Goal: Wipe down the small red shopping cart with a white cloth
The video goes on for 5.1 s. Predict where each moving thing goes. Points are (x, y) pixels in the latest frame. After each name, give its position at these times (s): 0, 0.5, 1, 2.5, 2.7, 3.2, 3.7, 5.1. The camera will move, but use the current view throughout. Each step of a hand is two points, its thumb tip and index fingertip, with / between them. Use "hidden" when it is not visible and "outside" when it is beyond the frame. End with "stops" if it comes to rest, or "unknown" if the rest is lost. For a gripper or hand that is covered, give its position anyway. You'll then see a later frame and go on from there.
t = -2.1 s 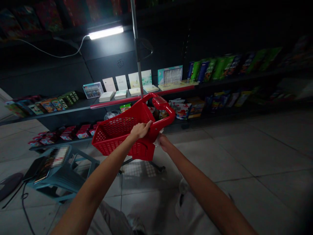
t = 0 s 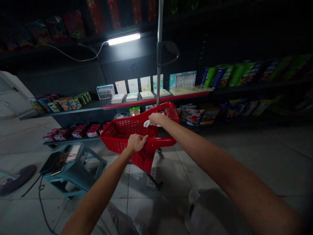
white cloth: (168, 115) (163, 109) (172, 105) (169, 119) (169, 119) (158, 122) (191, 108) (145, 132)
left hand: (148, 134)/(143, 144) (146, 138)/(140, 146) (142, 136)/(138, 144) (122, 132)/(128, 129) (120, 131)/(124, 129) (142, 123)/(138, 125) (138, 128)/(133, 128) (120, 127)/(122, 123)

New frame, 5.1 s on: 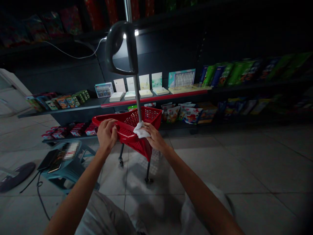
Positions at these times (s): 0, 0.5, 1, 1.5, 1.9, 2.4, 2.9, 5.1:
small red shopping cart: (134, 131) (135, 127) (136, 130) (135, 131) (135, 131) (138, 129) (143, 128) (143, 129)
white cloth: (141, 131) (134, 130) (142, 126) (165, 123) (168, 123) (138, 132) (129, 151) hidden
left hand: (115, 126)/(118, 121) (126, 128)/(122, 136) (114, 128)/(111, 135) (103, 126)/(104, 129) (107, 127)/(105, 131) (116, 127)/(111, 132) stops
right hand: (144, 134)/(138, 129) (137, 133)/(130, 128) (145, 131)/(140, 126) (166, 127)/(164, 122) (167, 129)/(166, 122) (136, 139)/(135, 132) (133, 155)/(127, 153) unknown

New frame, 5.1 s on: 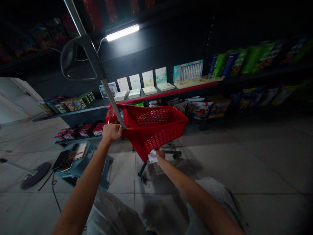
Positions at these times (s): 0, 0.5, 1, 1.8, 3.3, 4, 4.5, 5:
small red shopping cart: (149, 127) (148, 127) (148, 127) (146, 129) (130, 130) (130, 132) (132, 134) (138, 134)
white cloth: hidden hidden hidden (154, 125) (156, 140) (165, 132) (166, 132) (157, 145)
left hand: (122, 126)/(118, 130) (122, 125)/(118, 129) (121, 126)/(119, 130) (117, 124)/(114, 128) (142, 133)/(138, 136) (143, 139)/(140, 141) stops

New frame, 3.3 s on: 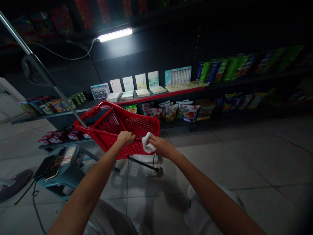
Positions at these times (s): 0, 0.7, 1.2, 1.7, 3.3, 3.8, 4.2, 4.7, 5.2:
small red shopping cart: (122, 133) (122, 135) (125, 137) (131, 137) (131, 133) (130, 133) (129, 133) (131, 135) (134, 138)
white cloth: (148, 143) (157, 134) (158, 135) (150, 147) (174, 139) (173, 141) (173, 143) (174, 123) (168, 124)
left hand: (134, 135)/(131, 139) (135, 141)/(133, 143) (136, 144)/(131, 146) (136, 142)/(132, 144) (140, 140)/(135, 142) (140, 139)/(134, 141) (140, 140)/(135, 142) (142, 141)/(136, 144) (140, 146)/(135, 148)
right hand: (155, 147)/(146, 143) (165, 142)/(156, 135) (160, 141)/(158, 139) (148, 136)/(150, 136) (170, 134)/(168, 137) unknown

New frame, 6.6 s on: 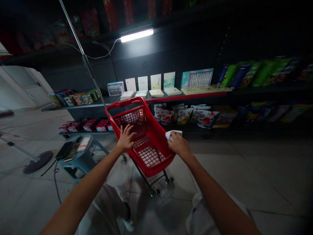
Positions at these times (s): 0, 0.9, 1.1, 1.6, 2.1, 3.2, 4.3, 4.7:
white cloth: (173, 134) (163, 135) (167, 134) (170, 133) (170, 133) (167, 134) stops
left hand: (135, 142)/(137, 135) (125, 139)/(120, 127) unknown
right hand: (170, 140)/(171, 137) (160, 141)/(162, 137) (163, 137)/(165, 134) (166, 137)/(168, 133) (165, 137)/(168, 133) stops

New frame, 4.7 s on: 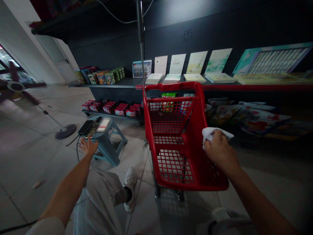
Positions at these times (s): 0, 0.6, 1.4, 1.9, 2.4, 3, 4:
small red shopping cart: (180, 137) (179, 137) (180, 137) (180, 137) (179, 138) (181, 137) (188, 143)
white cloth: (215, 134) (215, 134) (215, 134) (215, 135) (216, 134) (211, 135) (163, 110)
left hand: (96, 141)/(90, 136) (96, 140)/(89, 135) (97, 141)/(90, 135) (96, 140)/(88, 134) (141, 130)/(137, 120) (159, 135)/(152, 117) (160, 145)/(153, 123)
right hand: (208, 139)/(211, 134) (208, 139)/(211, 135) (207, 139)/(211, 135) (207, 139)/(211, 135) (208, 139)/(212, 136) (208, 143)/(205, 136) (163, 117)/(162, 112)

